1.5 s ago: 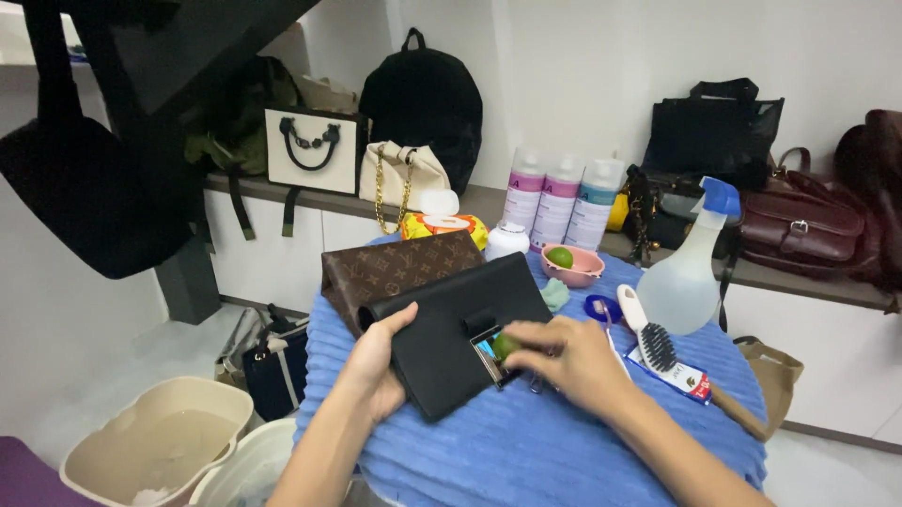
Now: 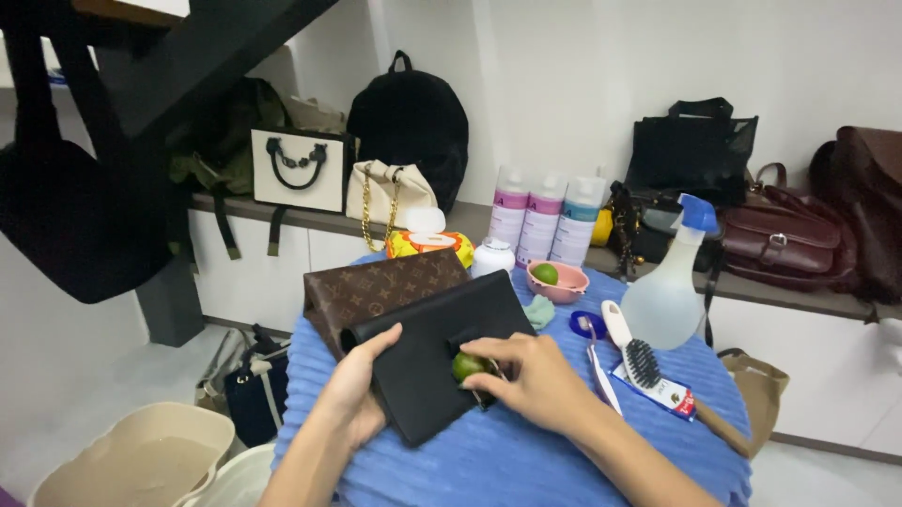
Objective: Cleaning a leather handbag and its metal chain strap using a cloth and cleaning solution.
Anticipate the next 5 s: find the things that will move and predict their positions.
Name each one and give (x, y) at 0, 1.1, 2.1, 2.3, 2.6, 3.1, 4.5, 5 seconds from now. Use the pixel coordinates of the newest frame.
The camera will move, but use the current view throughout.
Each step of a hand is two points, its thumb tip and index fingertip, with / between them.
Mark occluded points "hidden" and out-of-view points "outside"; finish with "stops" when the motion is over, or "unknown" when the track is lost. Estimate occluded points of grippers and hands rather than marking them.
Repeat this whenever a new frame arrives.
brown monogram handbag with black flap: (416, 335) (426, 312) (421, 292) (419, 289) (423, 298) (453, 309) (413, 309) (412, 315)
lime half: (469, 368) (489, 351) (566, 299) (562, 302) (553, 306) (611, 291) (452, 276) (467, 270)
left hand: (400, 324)/(426, 335) (374, 325)/(392, 325) (351, 296)/(389, 279) (337, 300)/(386, 278) (444, 323)/(357, 263) (454, 282)/(422, 302) (388, 283)/(400, 290) (393, 289)/(405, 293)
right hand: (465, 385)/(459, 350) (494, 372)/(487, 347) (558, 314)/(584, 283) (554, 317)/(576, 287) (547, 323)/(563, 288) (597, 311)/(631, 279) (457, 293)/(451, 261) (471, 284)/(471, 246)

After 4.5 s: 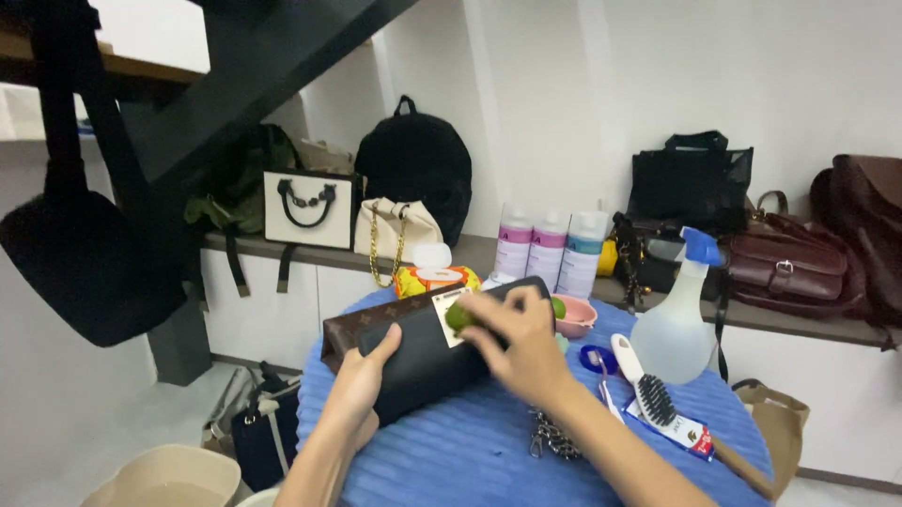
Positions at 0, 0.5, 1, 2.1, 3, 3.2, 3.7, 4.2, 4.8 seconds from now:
brown monogram handbag with black flap: (423, 349) (422, 355) (425, 350) (439, 334) (425, 355) (463, 370) (479, 425) (477, 429) (468, 424)
lime half: (461, 315) (476, 309) (464, 327) (573, 289) (590, 282) (638, 269) (592, 355) (553, 389) (555, 376)
left hand: (398, 323)/(410, 330) (403, 329)/(414, 332) (406, 332)/(420, 338) (373, 292)/(390, 303) (336, 276)/(352, 289) (406, 295)/(420, 301) outside (469, 441)/(475, 433) (415, 416)/(442, 417)
right hand: (466, 332)/(460, 300) (479, 323)/(479, 285) (468, 347)/(461, 311) (579, 284)/(577, 284) (605, 279)/(590, 284) (656, 270)/(638, 263) (598, 372)/(580, 342) (557, 395)/(542, 370) (555, 386)/(546, 359)

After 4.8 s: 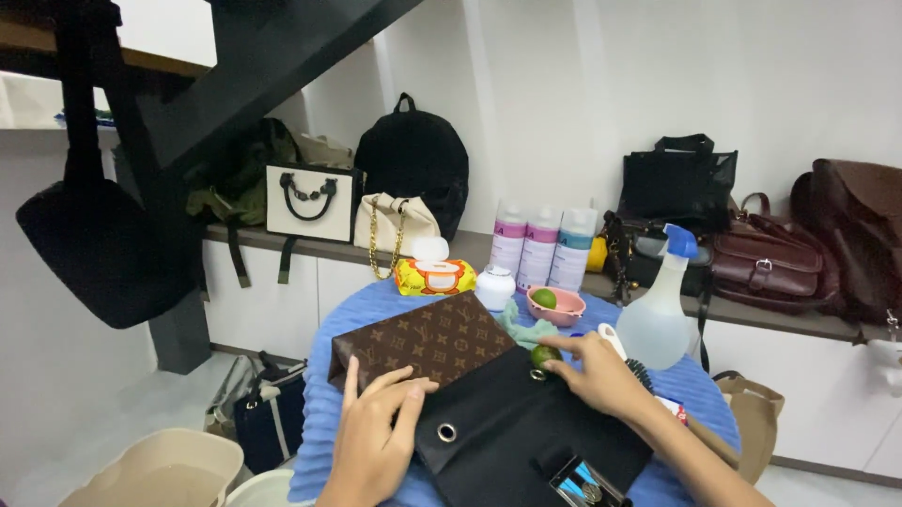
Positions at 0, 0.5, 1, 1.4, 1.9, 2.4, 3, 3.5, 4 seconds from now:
brown monogram handbag with black flap: (465, 394) (451, 390) (455, 389) (451, 387) (431, 346) (424, 343) (424, 340) (432, 355) (433, 363)
lime half: (544, 356) (460, 412) (452, 415) (466, 397) (705, 250) (428, 356) (395, 373) (496, 322) (559, 296)
left hand: (417, 386)/(442, 389) (405, 390)/(433, 393) (404, 388)/(430, 390) outside/(441, 418) (475, 363)/(476, 361) (352, 308)/(368, 332) (339, 313)/(362, 331) stops
right hand: (544, 366)/(536, 342) (465, 428)/(445, 391) (459, 427)/(439, 394) (469, 409)/(449, 384) (732, 258)/(709, 238) (423, 381)/(423, 328) (405, 383)/(383, 365) (492, 329)/(489, 308) (558, 293)/(567, 284)

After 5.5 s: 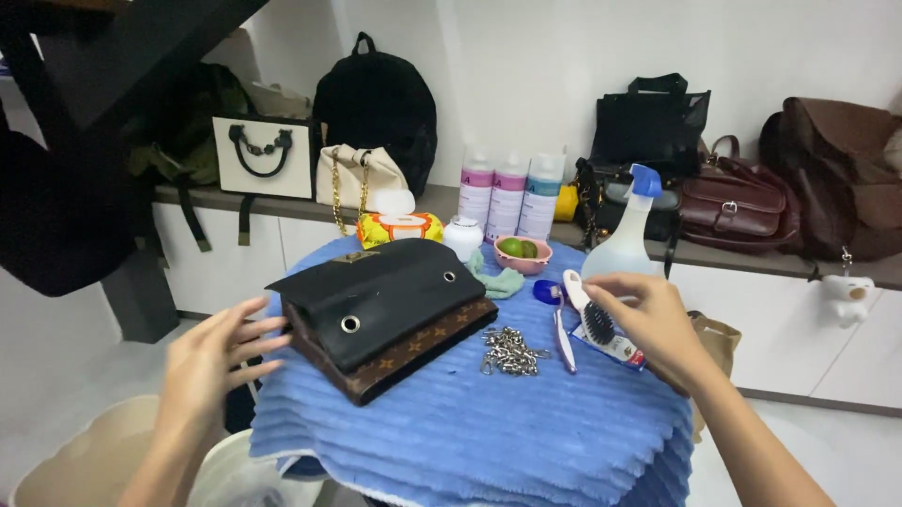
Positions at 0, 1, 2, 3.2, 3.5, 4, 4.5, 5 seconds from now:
brown monogram handbag with black flap: (386, 313) (386, 313) (362, 309) (364, 309) (369, 307) (383, 311) (415, 293) (386, 314)
green-grey cleaning cloth: (498, 280) hidden (384, 292) (453, 265) (393, 294) (491, 253) (512, 196) (396, 227)
left hand: (243, 304)/(269, 302) (330, 234)/(399, 225) (312, 289)/(322, 275) (297, 292)/(320, 284) (304, 293)/(320, 280) (315, 291)/(309, 304) (378, 251)/(364, 228) (348, 264)/(364, 276)
right hand: (586, 288)/(579, 287) (345, 262)/(346, 304) (357, 315)/(360, 317) (453, 270)/(463, 284) (381, 306)/(413, 319) (489, 244)/(492, 252) (515, 201)/(513, 180) (381, 248)/(374, 204)

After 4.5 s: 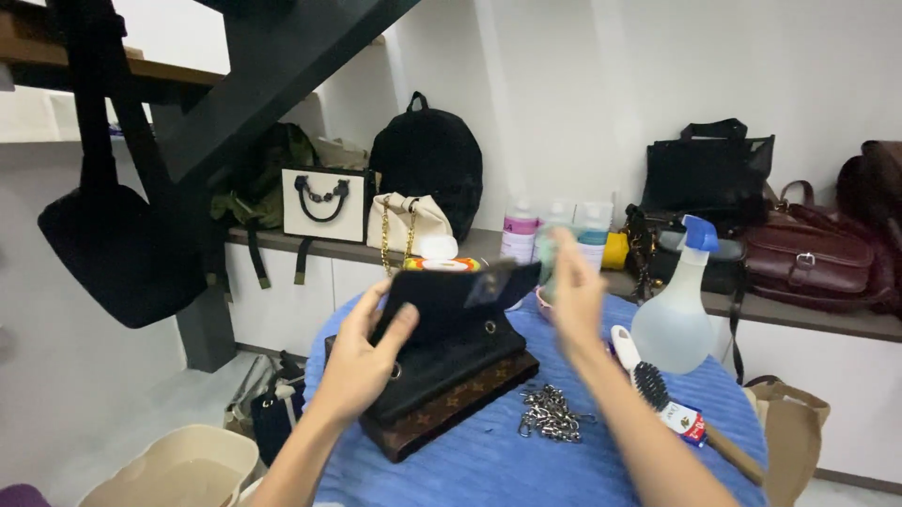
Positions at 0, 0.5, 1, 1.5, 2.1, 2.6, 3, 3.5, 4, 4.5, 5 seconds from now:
brown monogram handbag with black flap: (444, 359) (419, 374) (418, 368) (416, 374) (418, 375) (436, 364) (431, 371) (437, 371) (416, 259) (396, 317) (373, 344)
green-grey cleaning cloth: (551, 253) (434, 283) (408, 265) (412, 307) (434, 257) (487, 396) (501, 419) (504, 445) (570, 407) (547, 338) (411, 344)
left hand: (414, 308)/(403, 283) (387, 318)/(402, 328) (393, 344)/(407, 351) (384, 335)/(397, 353) (408, 359)/(389, 387) (387, 432)/(446, 422) (383, 433)/(439, 427) (393, 429)/(439, 423) (360, 147)/(369, 164) (297, 229)/(298, 243) (299, 278)/(305, 292)
right hand: (554, 258)/(553, 237) (419, 302)/(414, 259) (427, 257)/(426, 281) (425, 315)/(424, 258) (437, 258)/(430, 281) (466, 433)/(450, 381) (497, 462)/(466, 419) (516, 485)/(479, 466) (583, 395)/(561, 418) (554, 309)/(540, 322) (406, 338)/(437, 366)

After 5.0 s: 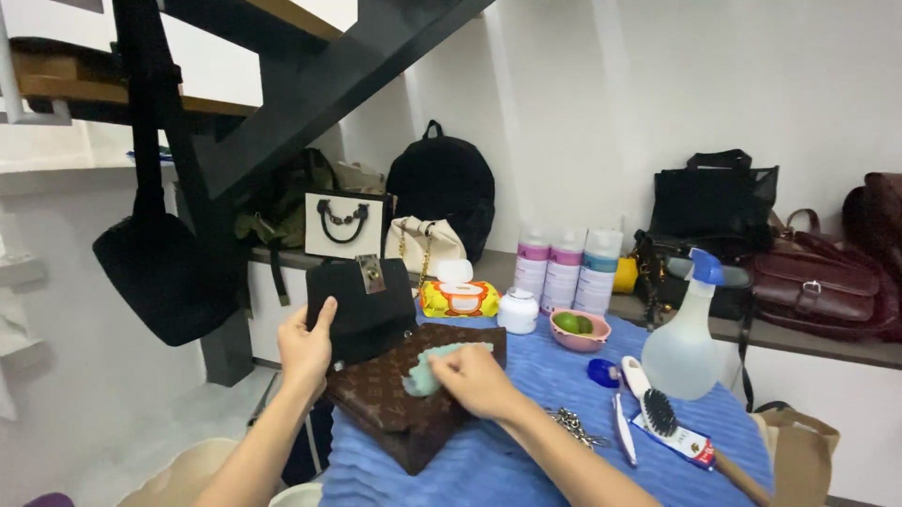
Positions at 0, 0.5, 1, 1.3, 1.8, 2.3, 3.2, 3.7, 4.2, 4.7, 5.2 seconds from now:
brown monogram handbag with black flap: (395, 363) (439, 378) (451, 367) (449, 371) (428, 376) stops
green-grey cleaning cloth: (434, 366) (589, 296) (604, 345) (608, 350) (636, 341) (610, 357) (575, 372) (560, 380) (576, 377) (573, 377) (566, 390)
silver chain strap: (571, 425) (571, 425) (571, 425) (571, 425) (571, 425) (574, 433) (572, 442) stops
left hand: (330, 302)/(335, 315) (395, 373)/(422, 359) (449, 411)/(474, 379) (481, 384)/(498, 369) (611, 421)/(609, 416) (582, 361)/(584, 363) (581, 341)/(581, 321) (554, 321)/(543, 357) (571, 364)/(571, 346) (567, 379)/(558, 372) (548, 359)/(553, 356)
right hand: (429, 360)/(458, 387) (609, 268)/(608, 266) (636, 317)/(608, 315) (654, 306)/(617, 310) (671, 312)/(638, 311) (655, 322)/(598, 324) (566, 360)/(557, 354) (574, 331)/(530, 360) (593, 336)/(558, 342) (582, 338)/(553, 353) (551, 368)/(546, 391)

